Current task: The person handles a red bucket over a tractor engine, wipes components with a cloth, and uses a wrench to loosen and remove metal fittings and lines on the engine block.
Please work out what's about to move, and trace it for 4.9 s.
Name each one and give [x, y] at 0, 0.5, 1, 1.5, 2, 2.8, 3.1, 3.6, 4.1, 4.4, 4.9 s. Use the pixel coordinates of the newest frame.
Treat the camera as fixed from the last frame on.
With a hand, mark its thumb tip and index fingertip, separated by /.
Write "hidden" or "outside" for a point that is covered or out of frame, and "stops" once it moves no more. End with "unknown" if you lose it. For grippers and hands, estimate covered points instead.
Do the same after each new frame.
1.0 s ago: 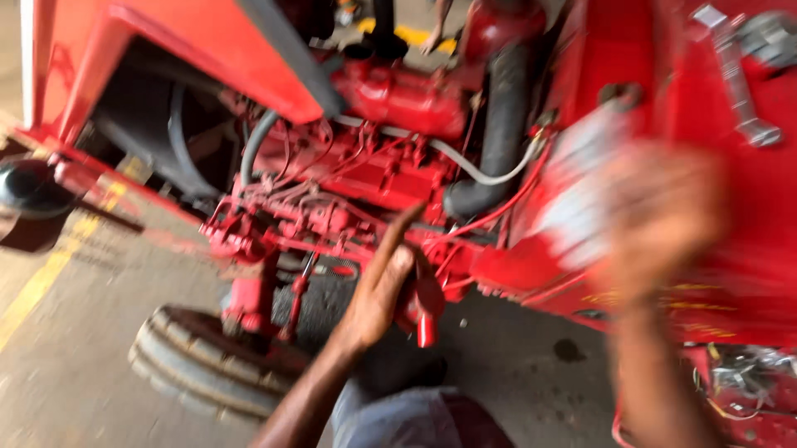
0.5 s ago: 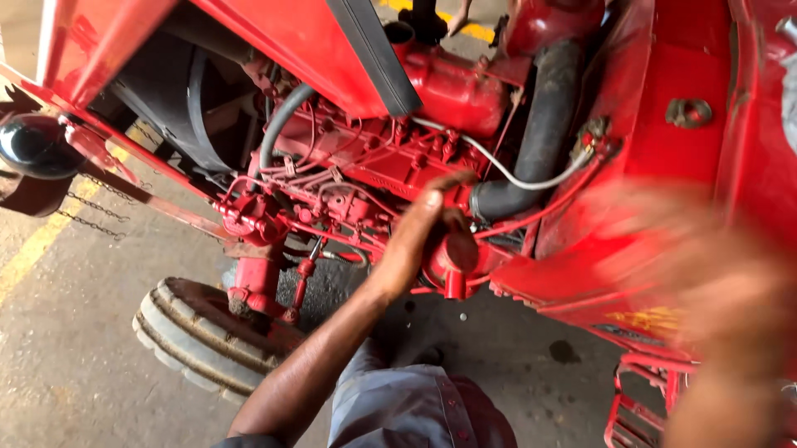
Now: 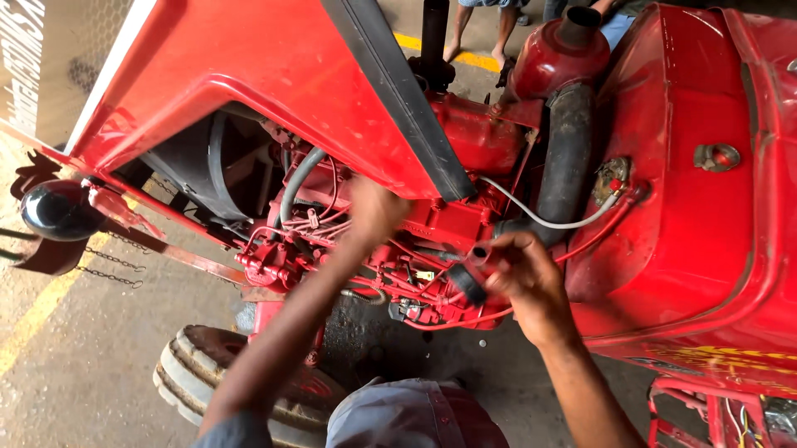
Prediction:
red breather cap with spout: [479, 271] [596, 288] [717, 292] [520, 236] [470, 258] [429, 225] [416, 221] [418, 214] [424, 209] [422, 210] [422, 217]
metal hose clamp: [716, 157] [716, 157] [707, 165] [476, 237] [455, 249] [417, 212] [395, 218] [397, 210] [397, 210] [395, 211] [396, 216]
grey rubber hose: [298, 179] [298, 179] [298, 179] [298, 179] [298, 179] [337, 205] [337, 226] stops
left hand: [413, 182]/[409, 173] [609, 180]/[642, 138] [697, 187]/[712, 154] [490, 260]/[491, 218] [452, 239]/[457, 224] [352, 212]/[340, 203] [356, 227]/[342, 227] [358, 220]/[350, 222] [359, 221]/[355, 218] [359, 221]/[354, 216] [370, 225]/[361, 221]
right hand: [492, 278]/[493, 244] [637, 286]/[617, 246] [750, 304]/[759, 259] [504, 250]/[522, 214] [486, 245]/[472, 226] [440, 214]/[433, 201] [409, 230]/[409, 203] [409, 229]/[418, 199] [416, 220]/[424, 195] [414, 220]/[422, 196] [411, 227]/[417, 202]

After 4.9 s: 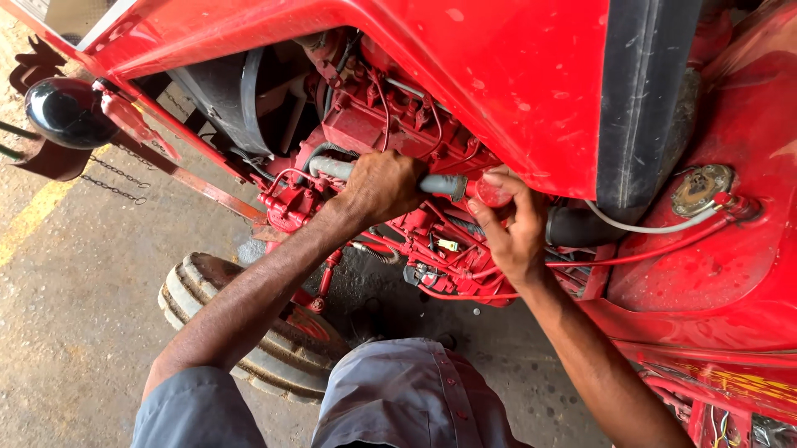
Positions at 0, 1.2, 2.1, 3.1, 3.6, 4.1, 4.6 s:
red breather cap with spout: [491, 194] [472, 200] [482, 183] [490, 80] [494, 24] [484, 23] [485, 20]
grey rubber hose: [380, 177] [353, 181] [367, 163] [363, 149] [399, 89] [433, 30] [440, 40]
left hand: [420, 189]/[410, 183] [426, 202]/[423, 193] [449, 188]/[465, 139] [470, 173]/[465, 150] [462, 52]/[453, 34] [464, 40]/[450, 19] [465, 41]/[450, 13]
right hand: [475, 202]/[490, 177] [503, 155]/[483, 173] [516, 152]/[509, 143] [531, 145]/[522, 131] [523, 100]/[534, 82] [488, 71]/[513, 29] [482, 70]/[512, 27]

